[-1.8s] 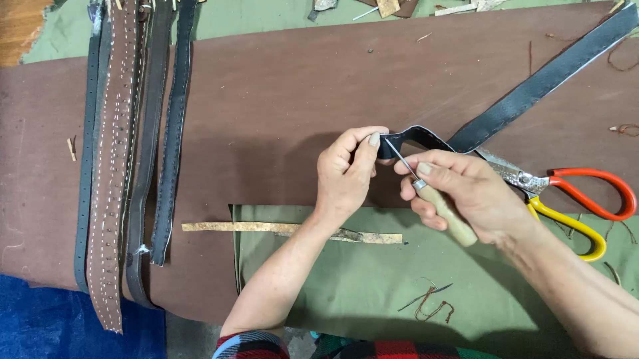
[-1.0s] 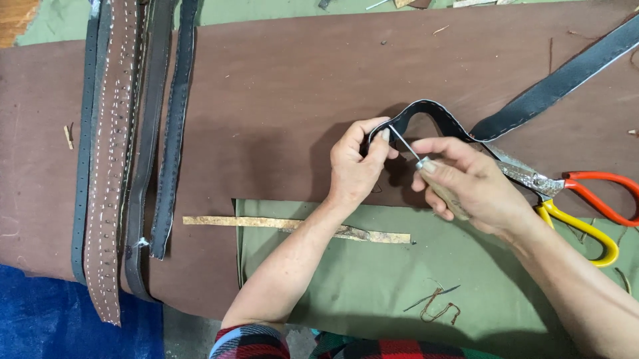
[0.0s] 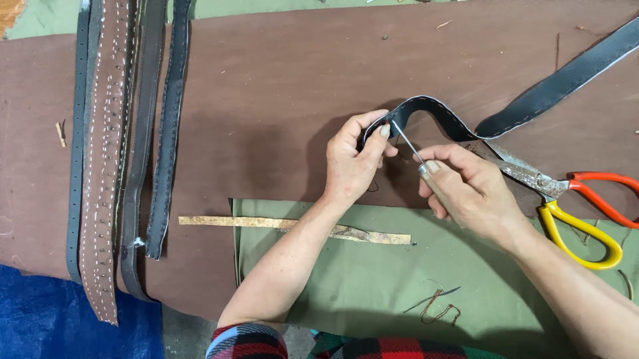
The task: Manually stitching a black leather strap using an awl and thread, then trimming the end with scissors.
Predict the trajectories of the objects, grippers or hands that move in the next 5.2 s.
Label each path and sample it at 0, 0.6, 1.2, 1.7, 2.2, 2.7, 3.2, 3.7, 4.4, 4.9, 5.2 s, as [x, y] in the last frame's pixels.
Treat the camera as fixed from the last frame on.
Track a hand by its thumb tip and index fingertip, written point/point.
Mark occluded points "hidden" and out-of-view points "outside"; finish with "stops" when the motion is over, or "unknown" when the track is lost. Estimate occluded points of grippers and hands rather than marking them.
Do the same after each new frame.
black leather strap: [491, 126] [496, 126] [495, 125] [513, 109] [494, 125] stops
wooden-handled awl: [431, 179] [460, 159] [459, 161] [501, 143] [456, 165] [465, 163] [454, 157] [421, 150] stops
left hand: [385, 129]/[388, 116] [411, 149]/[412, 132] [419, 161]/[419, 137] [407, 154]/[400, 138] [421, 161]/[422, 151] [423, 159]/[425, 144] [409, 147]/[415, 131] [401, 137]/[402, 117] [400, 135]/[401, 117] [403, 138]/[404, 120] [400, 141]/[402, 122]
right hand: [430, 167]/[415, 163] [433, 156]/[434, 145] [445, 153]/[440, 152] [472, 131]/[478, 128] [443, 148]/[436, 147] [444, 151]/[440, 153] [444, 158]/[444, 126] [423, 164]/[414, 139] stops

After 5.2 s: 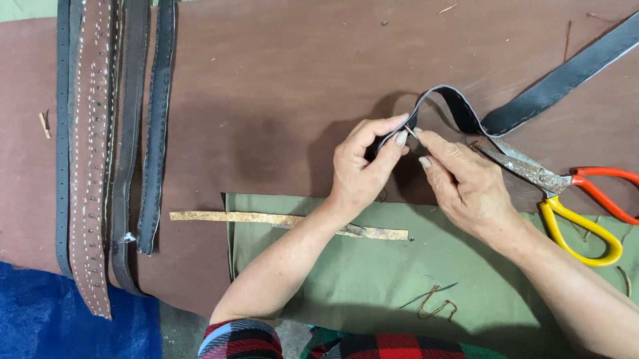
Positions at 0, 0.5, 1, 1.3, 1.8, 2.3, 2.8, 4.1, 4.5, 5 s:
black leather strap: [498, 122] [527, 122] [530, 121] [533, 120] [530, 119] [530, 121] [525, 122] [536, 108] [534, 92] [526, 100]
left hand: [400, 135]/[403, 115] [431, 175]/[448, 170] [443, 174]/[457, 182] [441, 181]/[446, 187] [440, 176]/[444, 186] [431, 178]/[442, 188] [431, 180]/[439, 192] [483, 203]/[460, 202] [488, 198]/[457, 196] [481, 194]/[446, 198]
right hand: [428, 159]/[417, 134] [430, 171]/[426, 162] [475, 167]/[451, 155] [483, 164]/[460, 153] [481, 165]/[453, 154] [469, 163]/[452, 157] [464, 168]/[467, 200] [481, 152]/[455, 160] [488, 154]/[464, 160] [480, 162]/[459, 169]

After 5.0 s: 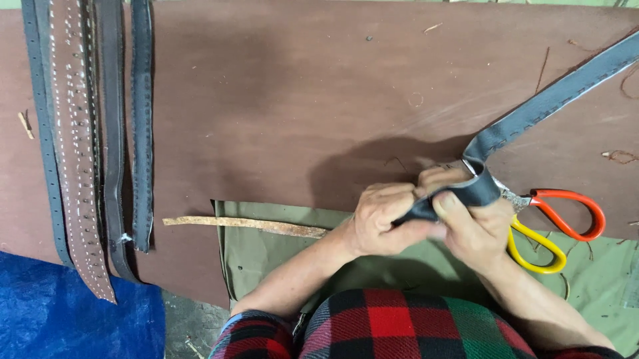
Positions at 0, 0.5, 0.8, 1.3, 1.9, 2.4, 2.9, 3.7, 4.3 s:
black leather strap: [487, 141] [502, 143] [492, 140] [501, 150] [492, 149] [463, 154] [461, 150] [461, 155] [465, 148]
wooden-handled awl: hidden [429, 193] [417, 213] [427, 233] [413, 221] [389, 217] [392, 218] [394, 216] [400, 211]
left hand: [439, 225]/[411, 220] [417, 203]/[414, 198] [398, 198]/[397, 193] [406, 215]/[406, 222] [381, 202]/[387, 209] [346, 170]/[356, 149] [358, 184]/[363, 181] [350, 192]/[351, 192] [357, 183]/[361, 179]
right hand: [442, 192]/[425, 194] [418, 210]/[413, 175] [429, 219]/[404, 227] [440, 214]/[430, 263] [416, 239]/[406, 221] [400, 226]/[382, 224] [401, 229]/[387, 228] [403, 222]/[389, 228] [407, 219]/[391, 222]

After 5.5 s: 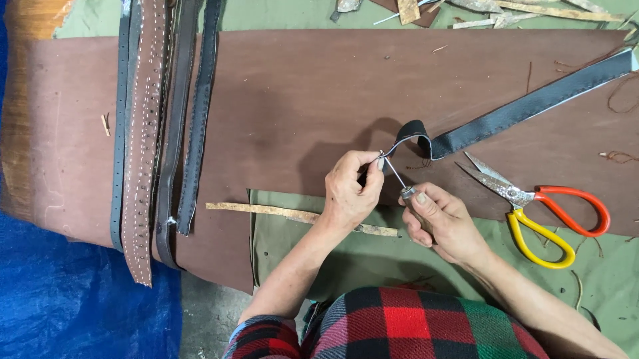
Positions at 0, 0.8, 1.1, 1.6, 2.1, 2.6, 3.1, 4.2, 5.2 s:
black leather strap: [469, 134] [471, 132] [473, 129] [472, 130] [474, 128] [474, 128] [473, 126] [464, 122] [475, 122]
wooden-handled awl: [408, 193] [412, 194] [416, 189] [417, 191] [416, 194] [420, 191] [417, 190] [426, 182] [400, 196]
left hand: [376, 161]/[377, 156] [372, 163]/[391, 158] [370, 161]/[388, 148] [371, 159]/[387, 145] [366, 157]/[383, 142] [365, 156]/[382, 139] [363, 154]/[378, 138] [355, 152]/[357, 128] [374, 171]/[372, 145]
right hand: [416, 191]/[402, 205] [418, 189]/[406, 207] [406, 202]/[414, 184] [412, 202]/[416, 190] [424, 186]/[409, 211] [433, 182]/[420, 211] [431, 186]/[419, 212] [426, 198]/[431, 185] [411, 219]/[412, 222]

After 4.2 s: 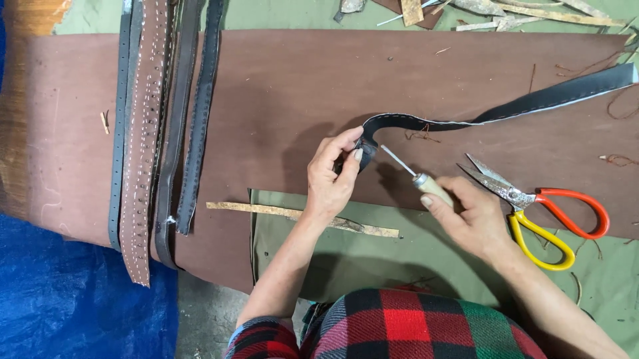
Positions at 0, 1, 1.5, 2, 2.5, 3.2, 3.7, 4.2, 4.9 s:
black leather strap: [464, 124] [475, 124] [459, 137] [469, 132] [483, 143] [501, 142] [448, 105] [441, 115] [427, 118]
wooden-handled awl: [425, 183] [400, 197] [416, 215] [416, 215] [416, 215] [416, 215] [416, 215] [381, 182] [432, 235]
left hand: [355, 152]/[358, 129] [374, 172]/[372, 146] [357, 194]/[375, 177] [365, 186]/[374, 172] [408, 202]/[389, 212] [415, 215]/[414, 224] [412, 215]/[417, 202] [404, 215]/[401, 199] [371, 213]/[379, 197]
right hand: [426, 199]/[430, 187] [411, 220]/[412, 223] [452, 151]/[461, 108] [459, 145]/[459, 139] [515, 96]/[537, 121] [581, 36]/[586, 73] [469, 185]/[472, 185] [414, 216]/[419, 200] [436, 251]/[434, 226]

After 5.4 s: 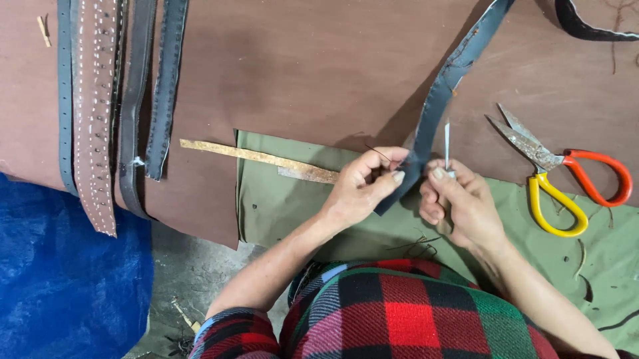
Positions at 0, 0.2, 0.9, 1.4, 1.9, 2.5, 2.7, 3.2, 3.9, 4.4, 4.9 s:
black leather strap: [467, 52] [475, 51] [471, 43] [476, 39] [481, 35] [482, 41] [478, 49] [485, 62] [478, 78] stops
wooden-handled awl: [447, 175] [461, 163] [457, 185] [438, 183] [440, 192] [448, 193] [448, 196] hidden hidden hidden hidden
left hand: [400, 176]/[404, 156] [407, 180]/[412, 159] [399, 169]/[400, 152] [401, 170]/[401, 147] [407, 173]/[408, 144] [415, 179]/[420, 149] [420, 186]/[425, 155] [441, 198]/[448, 165] [469, 214]/[477, 178] [467, 210]/[461, 190] [469, 210]/[463, 201]
right hand: [432, 172]/[425, 168] [433, 164]/[438, 160] [455, 184]/[440, 167] [441, 193]/[427, 175] [432, 194]/[424, 189] [431, 186]/[423, 183] [434, 188]/[424, 183] [443, 188]/[437, 179] [500, 169]/[473, 171] [487, 175]/[480, 177] [487, 174]/[483, 179]

